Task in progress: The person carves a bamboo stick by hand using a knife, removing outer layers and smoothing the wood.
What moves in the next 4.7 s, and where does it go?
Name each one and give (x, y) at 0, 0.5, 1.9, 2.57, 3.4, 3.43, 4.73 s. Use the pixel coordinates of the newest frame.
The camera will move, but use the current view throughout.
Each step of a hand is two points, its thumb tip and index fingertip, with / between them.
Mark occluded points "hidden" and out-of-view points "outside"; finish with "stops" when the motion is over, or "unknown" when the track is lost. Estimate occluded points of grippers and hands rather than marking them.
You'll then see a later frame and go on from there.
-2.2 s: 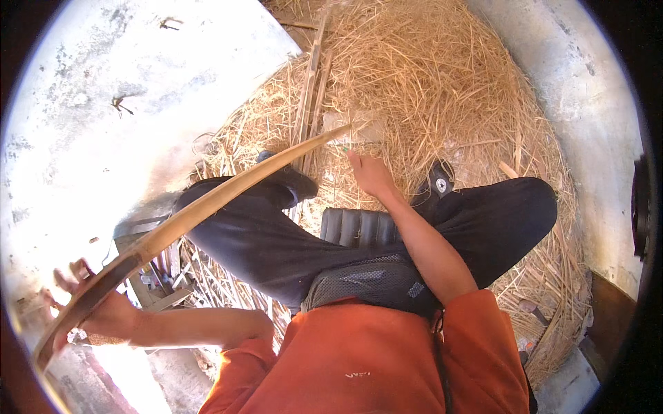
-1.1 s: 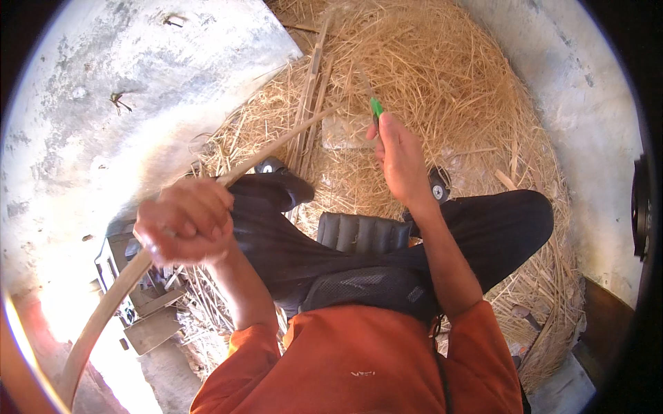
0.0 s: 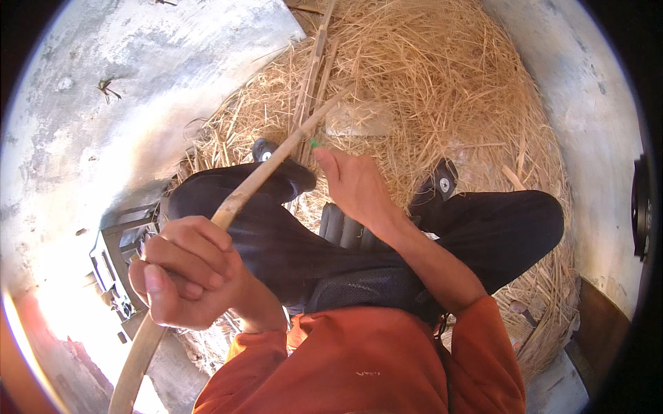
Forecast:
long bamboo stick: (226, 213) (229, 202) (221, 198) (226, 196) (249, 201) (241, 192) (215, 188)
green-handled knife: (314, 143) (340, 123) (272, 172) (298, 149) (312, 140) (308, 131) (318, 121)
left hand: (152, 274)/(184, 291) (146, 252)/(176, 273) (109, 247)/(164, 272) (114, 243)/(167, 269) (125, 232)/(180, 263) (124, 235)/(178, 265) (113, 235)/(155, 263)
right hand: (321, 153)/(329, 166) (338, 134)/(350, 152) (288, 178)/(302, 190) (301, 159)/(316, 176) (321, 147)/(332, 171) (317, 148)/(329, 171) (326, 130)/(331, 140)

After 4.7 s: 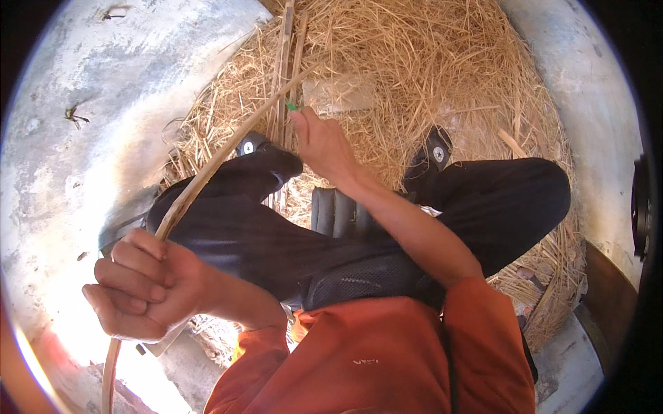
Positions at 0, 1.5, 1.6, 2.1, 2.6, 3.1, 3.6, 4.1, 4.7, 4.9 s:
long bamboo stick: (176, 211) (180, 228) (183, 228) (180, 219) (179, 217) (166, 210) (168, 198) (157, 210) (141, 303) (134, 327)
green-handled knife: (291, 106) (278, 138) (291, 122) (300, 112) (310, 100) (315, 93) (318, 73) (349, 75) (331, 117) (264, 209)
left hand: (89, 286)/(134, 303) (120, 297)/(154, 310) (119, 298)/(155, 313) (117, 291)/(148, 305) (113, 287)/(145, 302) (98, 278)/(132, 298) (86, 304)/(128, 300) (79, 291)/(109, 303) unknown
right hand: (301, 115)/(309, 124) (281, 148)/(298, 157) (292, 131)/(305, 142) (295, 128)/(305, 139) (304, 105)/(318, 128) (318, 94)/(328, 115) (323, 72)/(333, 87) (351, 73)/(357, 80) (339, 127)/(344, 117) (278, 234)/(293, 221)

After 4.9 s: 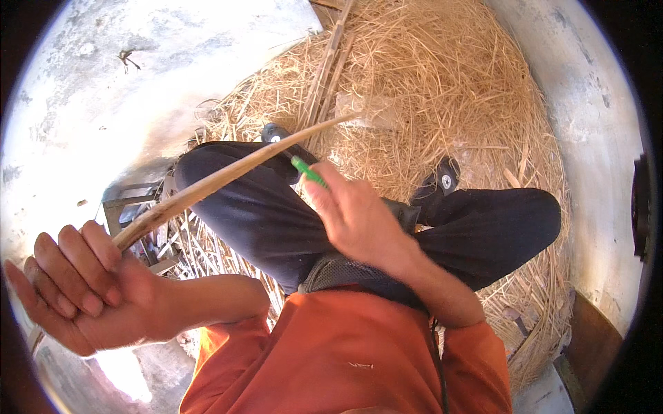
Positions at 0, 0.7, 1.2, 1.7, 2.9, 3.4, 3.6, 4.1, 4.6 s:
long bamboo stick: (161, 213) (172, 234) (184, 231) (193, 238) (185, 209) (181, 270) (199, 270) (205, 276) (205, 262)
green-handled knife: (301, 166) (292, 179) (333, 146) (332, 153) (366, 118) (326, 185) (303, 201) (315, 187) (343, 159)
left hand: (25, 281)/(70, 319) (61, 314)/(111, 346) (58, 319)/(108, 345) (70, 334)/(115, 350) (54, 280)/(89, 316) (84, 343)/(135, 360) (93, 347)/(144, 362) (102, 352)/(148, 360) (106, 364)/(151, 365)
right hand: (310, 186)/(322, 185) (298, 203)/(316, 202) (329, 166)/(340, 167) (341, 159)/(351, 162) (367, 128)/(371, 137) (313, 213)/(328, 211) (302, 224)/(320, 222) (320, 203)/(329, 204) (339, 176)/(349, 177)

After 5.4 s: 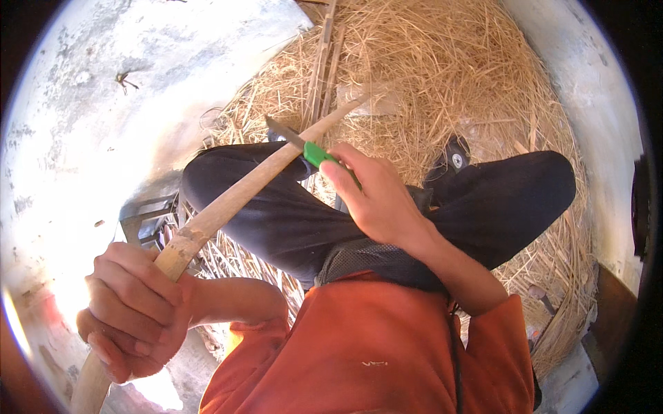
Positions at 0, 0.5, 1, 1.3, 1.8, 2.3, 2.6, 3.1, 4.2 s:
long bamboo stick: (192, 236) (158, 201) (191, 246) (189, 250) (193, 247) (203, 236) (195, 243) (200, 251) (209, 241)
green-handled knife: (313, 153) (347, 162) (259, 219) (267, 211) (318, 151) (406, 118) (369, 103) (325, 159) (346, 142)
left hand: (91, 345)/(131, 339) (83, 368)/(40, 277) outside/(129, 355) (96, 401)/(131, 350) (105, 404)/(135, 350) (108, 405)/(136, 350) (111, 396)/(136, 348) (111, 404)/(141, 359) (104, 399)/(134, 348)
right hand: (330, 165)/(337, 171) (352, 172)/(357, 193) (268, 245)/(297, 240) (283, 224)/(305, 222) (327, 164)/(337, 171) (408, 118)/(412, 125) (373, 106)/(379, 130) (339, 166)/(345, 176) (352, 150)/(364, 166)

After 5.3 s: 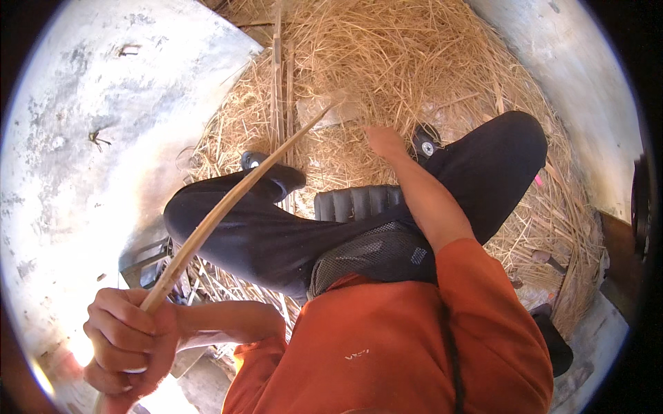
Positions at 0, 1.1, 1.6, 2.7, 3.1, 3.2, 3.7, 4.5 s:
long bamboo stick: (178, 264) (178, 310) (171, 314) (190, 338) (189, 330) (191, 325) (174, 301) (177, 296)
green-handled knife: (367, 129) (271, 193) (316, 156) (303, 199) (289, 226) (271, 215) (358, 122) (297, 173)
left hand: (112, 409)/(130, 363) outside/(165, 378) outside/(151, 370) (152, 387)/(173, 376) (148, 388)/(169, 376) (146, 397)/(169, 382) (140, 400)/(161, 376) (143, 399)/(162, 377)
right hand: (366, 129)/(371, 131) (281, 207)/(301, 202) (319, 168)/(330, 167) (305, 213)/(331, 207) (297, 240)/(319, 247) (284, 229)/(307, 231) (363, 147)/(375, 154) (315, 175)/(333, 176)

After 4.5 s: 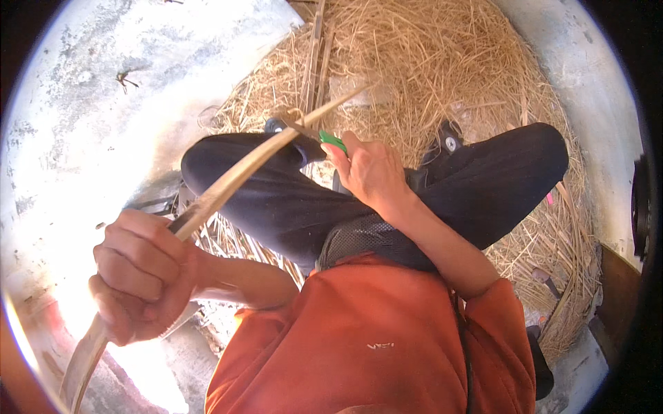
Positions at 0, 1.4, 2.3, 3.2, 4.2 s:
long bamboo stick: (197, 213) (204, 268) (206, 194) (202, 225) (211, 207)
green-handled knife: (327, 138) (340, 174) (415, 112) (400, 125) (401, 115)
left hand: (121, 334)/(151, 313) (146, 313)/(159, 333) (95, 285)/(144, 287) (95, 271)/(135, 272) (92, 301)/(127, 297)
right hand: (345, 141)/(361, 147) (335, 193)/(365, 196) (422, 126)/(423, 139) (396, 135)/(394, 129) (393, 112)/(400, 126)

